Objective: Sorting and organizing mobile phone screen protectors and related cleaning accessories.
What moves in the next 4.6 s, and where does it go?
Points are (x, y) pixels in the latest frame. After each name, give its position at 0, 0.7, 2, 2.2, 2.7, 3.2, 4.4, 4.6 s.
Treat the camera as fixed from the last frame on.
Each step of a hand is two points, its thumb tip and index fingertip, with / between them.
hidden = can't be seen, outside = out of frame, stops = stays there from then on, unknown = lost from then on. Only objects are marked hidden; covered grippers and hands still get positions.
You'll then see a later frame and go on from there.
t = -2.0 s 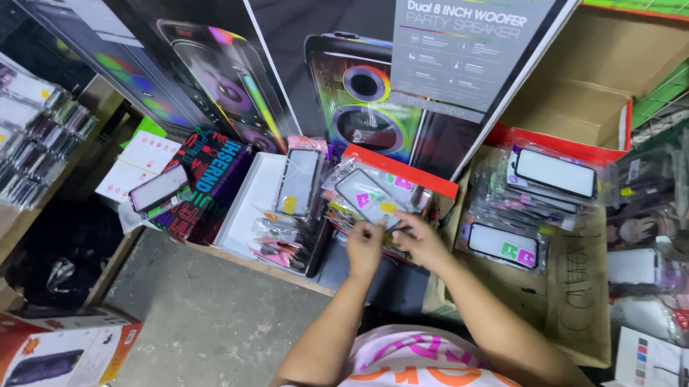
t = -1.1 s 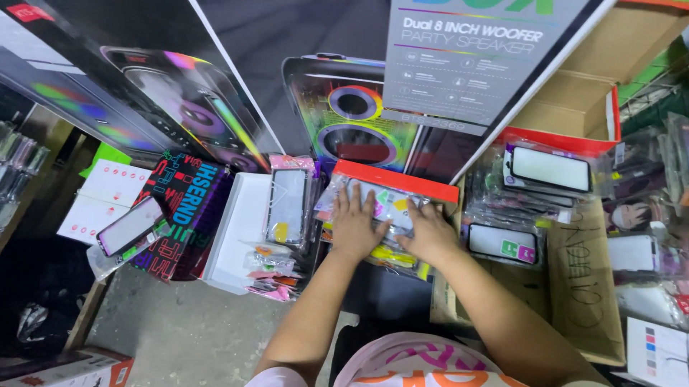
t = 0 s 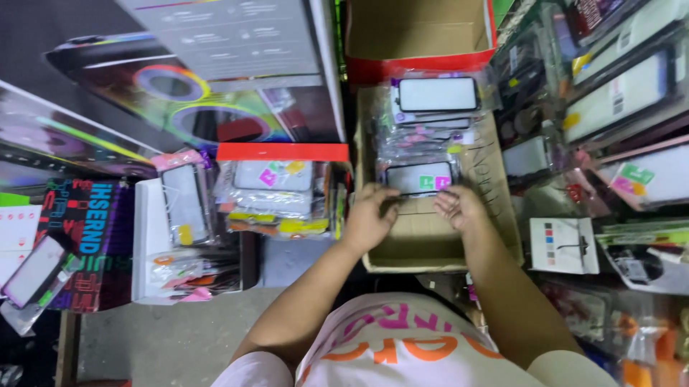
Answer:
black-edged screen protector with wipes: (418, 178) (420, 180) (409, 210) (408, 209) (407, 208) (409, 208) (414, 210) (414, 210)
green and pink wipe packets: (434, 183) (433, 185) (420, 209) (419, 209) (418, 210) (419, 210) (428, 209) (428, 209)
plain black-edged screen protector: (437, 95) (437, 95) (437, 95) (451, 93) (452, 87) (446, 86) (469, 213) (470, 208)
left hand: (394, 209)/(395, 193) (431, 255)/(418, 249) (429, 246)/(420, 227) (429, 245)/(421, 227) (427, 244)/(419, 227) (432, 250)/(422, 233) (465, 203)/(444, 204) (463, 210)/(447, 204)
right hand: (448, 185)/(445, 182) (431, 177)/(437, 183) (466, 111)/(447, 133) (462, 101)/(445, 129) (460, 93)/(447, 121) (446, 93)/(443, 104) (475, 214)/(497, 180) (477, 221)/(485, 184)

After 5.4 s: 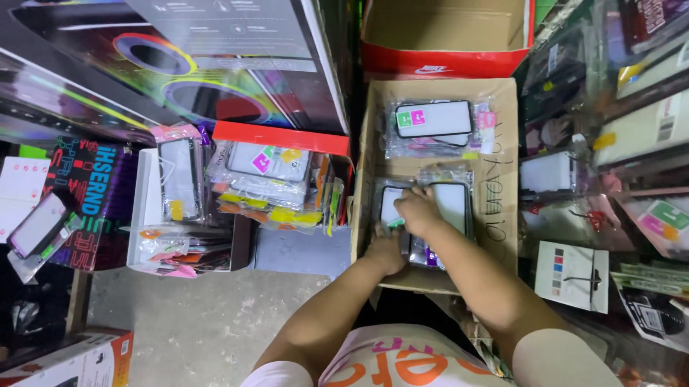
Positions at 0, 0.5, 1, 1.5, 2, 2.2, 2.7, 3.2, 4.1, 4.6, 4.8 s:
black-edged screen protector with wipes: (393, 210) (393, 216) (400, 219) (402, 167) (345, 200) (341, 199) (328, 206) (332, 219) (326, 215) (329, 210) (333, 207)
green and pink wipe packets: (396, 221) (390, 201) (399, 203) (451, 184) (397, 221) (392, 221) (369, 213) (346, 231) (344, 222) (343, 217) (349, 214)
clear sleeve with purple tab: hidden hidden hidden (397, 165) (333, 191) (329, 191) (317, 198) (317, 210) (288, 200) (290, 192) (285, 202)
left hand: (404, 260)/(396, 226) (408, 252)/(390, 229) (411, 254)/(394, 226) (400, 239)/(390, 208) (332, 216)/(326, 191) (328, 221)/(327, 197) (313, 210)/(318, 200) (321, 224)/(328, 214) (291, 209)/(294, 202) (292, 211)/(298, 200) (272, 205)/(297, 198)
right hand: (410, 218)/(398, 209) (396, 210)/(391, 198) (405, 211)/(400, 201) (439, 185)/(449, 177) (384, 220)/(394, 213) (380, 220)/(388, 210) (370, 220)/(370, 198) (343, 236)/(354, 204) (339, 225)/(340, 209) (340, 219)/(341, 206) (345, 214)/(350, 205)

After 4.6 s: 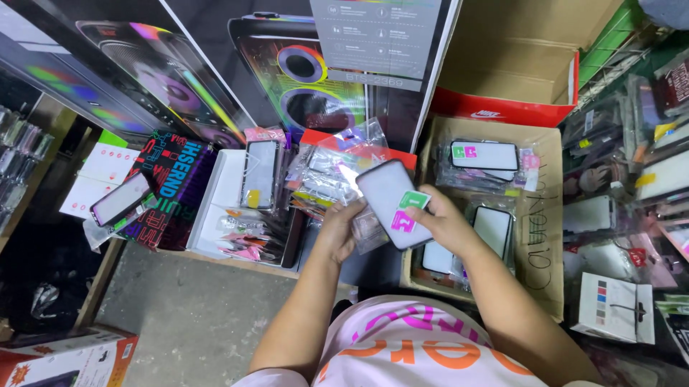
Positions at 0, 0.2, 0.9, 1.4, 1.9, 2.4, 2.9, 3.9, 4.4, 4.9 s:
black-edged screen protector with wipes: (396, 204) (399, 203) (405, 197) (415, 218) (404, 189) (406, 204) (418, 200) (401, 217) (390, 206) (396, 187)
green and pink wipe packets: (409, 211) (413, 210) (419, 206) (428, 221) (413, 195) (415, 208) (429, 203) (408, 214) (393, 205) (400, 189)
clear sleeve with purple tab: (364, 185) (360, 191) (367, 180) (334, 180) (328, 170) (309, 179) (325, 169) (372, 170) (363, 174) (394, 182)
left hand: (362, 201)/(368, 193) (350, 191)/(370, 190) (378, 204)/(388, 200) (336, 187)/(336, 187) (360, 190)/(361, 190) (318, 191)/(322, 174) (360, 190)/(352, 180) (381, 197)/(385, 186) (359, 191)/(366, 178) (381, 204)/(386, 188)
right hand: (408, 209)/(408, 202) (412, 207)/(414, 203) (416, 205)/(420, 197) (425, 221)/(426, 214) (417, 194)/(414, 181) (413, 207)/(413, 196) (426, 203)/(426, 193) (411, 218)/(436, 213) (425, 250)/(430, 220) (418, 240)/(439, 177)

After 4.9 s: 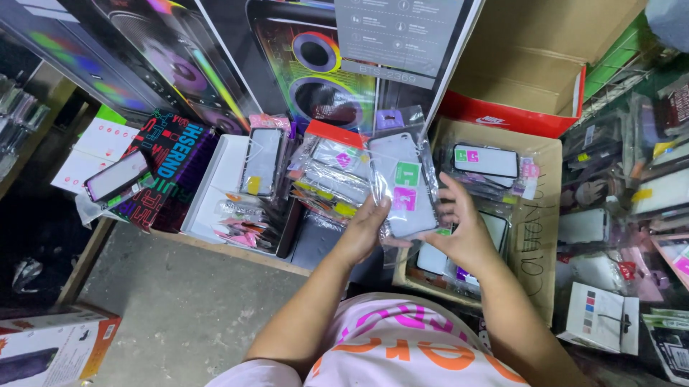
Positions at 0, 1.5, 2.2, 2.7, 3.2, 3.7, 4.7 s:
clear sleeve with purple tab: (401, 178) (397, 191) (393, 192) (391, 188) (392, 188) (393, 187) (399, 185)
left hand: (386, 199)/(391, 184) (383, 208)/(395, 198) (393, 217)/(389, 193) (390, 234)/(381, 229) (387, 231)/(381, 224) (381, 222)/(379, 223) (384, 217)/(375, 221)
right hand: (419, 238)/(445, 177) (431, 206)/(432, 197) (424, 232)/(418, 222) (425, 215)/(428, 211) stops

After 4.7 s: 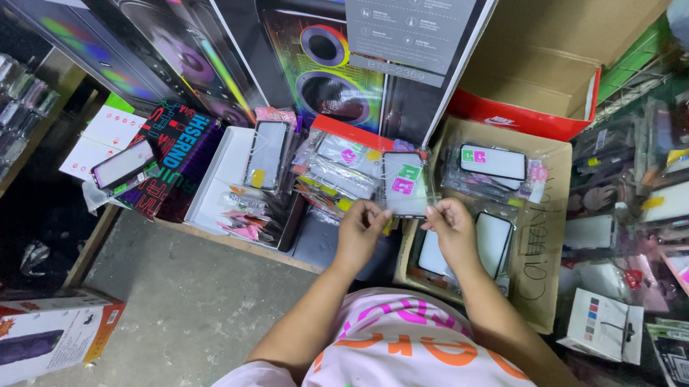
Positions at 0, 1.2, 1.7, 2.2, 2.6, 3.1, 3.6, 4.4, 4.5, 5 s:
black-edged screen protector with wipes: (405, 184) (408, 184) (368, 204) (346, 169) (347, 171) (354, 173) (361, 169) (348, 163) stops
green and pink wipe packets: (406, 180) (410, 183) (368, 201) (347, 165) (349, 169) (356, 175) (356, 165) (352, 161) stops
clear sleeve with purple tab: (405, 182) (408, 178) (366, 200) (342, 168) (345, 170) (352, 173) (358, 168) (341, 164) stops
left hand: (389, 214)/(380, 217) (393, 215)/(380, 231) (371, 239)/(370, 223) (363, 188)/(365, 191) (354, 193)/(342, 196) (338, 188)/(341, 158) (341, 182)/(342, 150) (467, 261)/(469, 252) (473, 264)/(468, 254) (476, 263)/(469, 253)
right hand: (429, 209)/(432, 212) (415, 217)/(440, 192) (397, 217)/(394, 199) (370, 217)/(362, 185) (374, 211)/(365, 175) (375, 208)/(368, 177) (370, 208)/(367, 171) (489, 264)/(510, 250) (489, 267)/(509, 255) (484, 264)/(503, 245)

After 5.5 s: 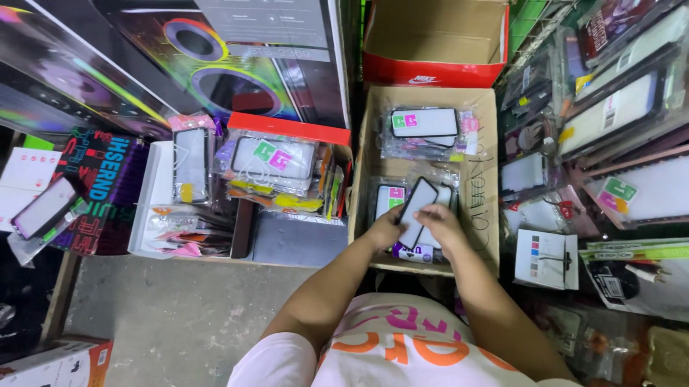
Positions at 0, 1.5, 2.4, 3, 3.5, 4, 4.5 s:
plain black-edged screen protector: (417, 212) (347, 182) (360, 180) (355, 188) (360, 194) (356, 199) (343, 210)
clear sleeve with purple UKC header: (424, 231) (322, 160) (278, 167) (250, 175) (239, 199) (238, 197) (256, 167)
left hand: (408, 226)/(410, 204) (340, 195)/(349, 184) (345, 203)/(341, 183) (322, 198)/(313, 175) (300, 190)/(300, 175) (302, 189)/(299, 175) (309, 193)/(314, 177)
right hand: (414, 214)/(420, 210) (382, 198)/(379, 182) (369, 204)/(375, 183) (368, 212)/(375, 176) (378, 212)/(379, 179) (376, 215)/(375, 183) (371, 223)/(373, 177)

